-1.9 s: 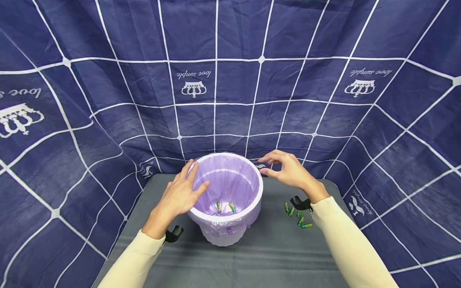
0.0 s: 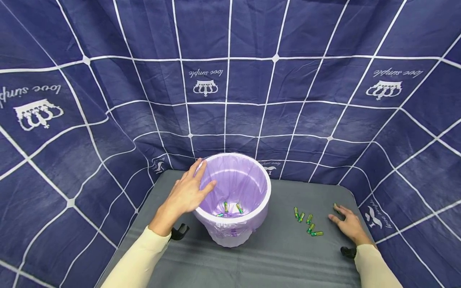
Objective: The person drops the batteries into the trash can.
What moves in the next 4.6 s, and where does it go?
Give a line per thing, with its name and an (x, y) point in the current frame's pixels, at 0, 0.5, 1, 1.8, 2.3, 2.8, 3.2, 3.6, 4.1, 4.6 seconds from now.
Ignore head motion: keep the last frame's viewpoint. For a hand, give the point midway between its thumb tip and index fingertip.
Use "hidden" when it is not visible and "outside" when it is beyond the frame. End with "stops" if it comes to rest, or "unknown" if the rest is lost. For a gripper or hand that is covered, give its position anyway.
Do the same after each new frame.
green and yellow battery: (338, 210) (333, 216) (331, 217) (329, 204) (320, 191) (305, 179) (291, 170) (278, 166) (256, 163) (241, 158)
right hand: (334, 213) (334, 221) (333, 220) (330, 207) (320, 192) (304, 181) (290, 173) (276, 168) (254, 166) (239, 160)

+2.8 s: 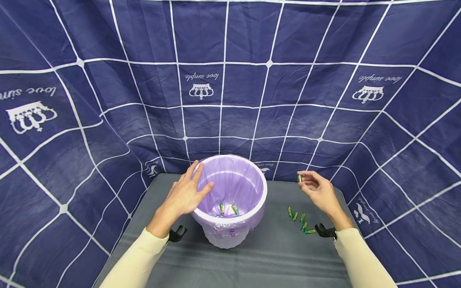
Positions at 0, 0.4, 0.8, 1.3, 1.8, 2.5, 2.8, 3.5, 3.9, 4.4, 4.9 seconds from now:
green and yellow battery: (300, 178) (287, 170) (275, 166) (256, 163) (241, 158) (233, 157) (230, 211) stops
right hand: (298, 181) (285, 173) (272, 168) (252, 166) (237, 161) (228, 160) (233, 161) (252, 166) (268, 173) (283, 188) (287, 204)

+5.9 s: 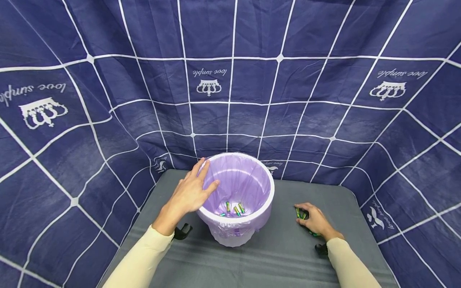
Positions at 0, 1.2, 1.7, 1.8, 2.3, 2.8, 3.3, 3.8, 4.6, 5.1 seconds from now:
green and yellow battery: (297, 212) (295, 205) (290, 198) (289, 196) (284, 181) (273, 164) (248, 158) (233, 159) hidden hidden
right hand: (294, 216) (293, 206) (288, 198) (288, 196) (283, 178) (272, 161) (245, 155) (226, 159) (226, 166) (242, 168)

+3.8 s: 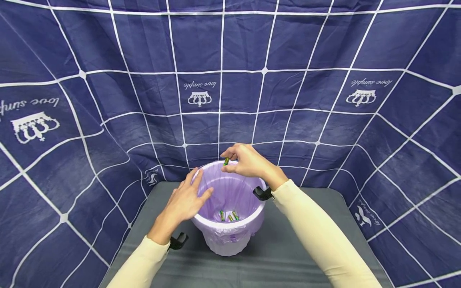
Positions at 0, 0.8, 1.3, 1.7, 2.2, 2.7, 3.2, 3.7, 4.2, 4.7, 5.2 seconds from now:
right hand: (218, 165) (219, 172) (235, 173) (248, 178) (264, 189) (281, 202) (297, 215) (311, 231) (312, 241) stops

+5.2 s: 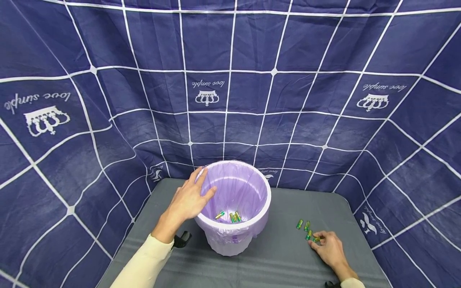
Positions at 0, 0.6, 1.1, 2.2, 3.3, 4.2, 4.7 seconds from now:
green and yellow battery: (317, 239) (320, 237) (318, 218) (284, 174) (241, 156) (225, 218) (225, 218)
right hand: (312, 244) (316, 241) (314, 221) (279, 176) (234, 159) (246, 164) (263, 167)

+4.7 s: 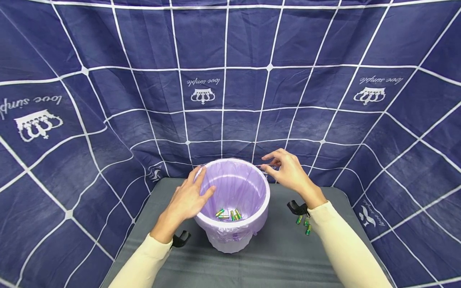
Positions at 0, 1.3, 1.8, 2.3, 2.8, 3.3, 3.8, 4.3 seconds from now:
right hand: (261, 164) (289, 183) (297, 196) (303, 212) (304, 227) (304, 234) stops

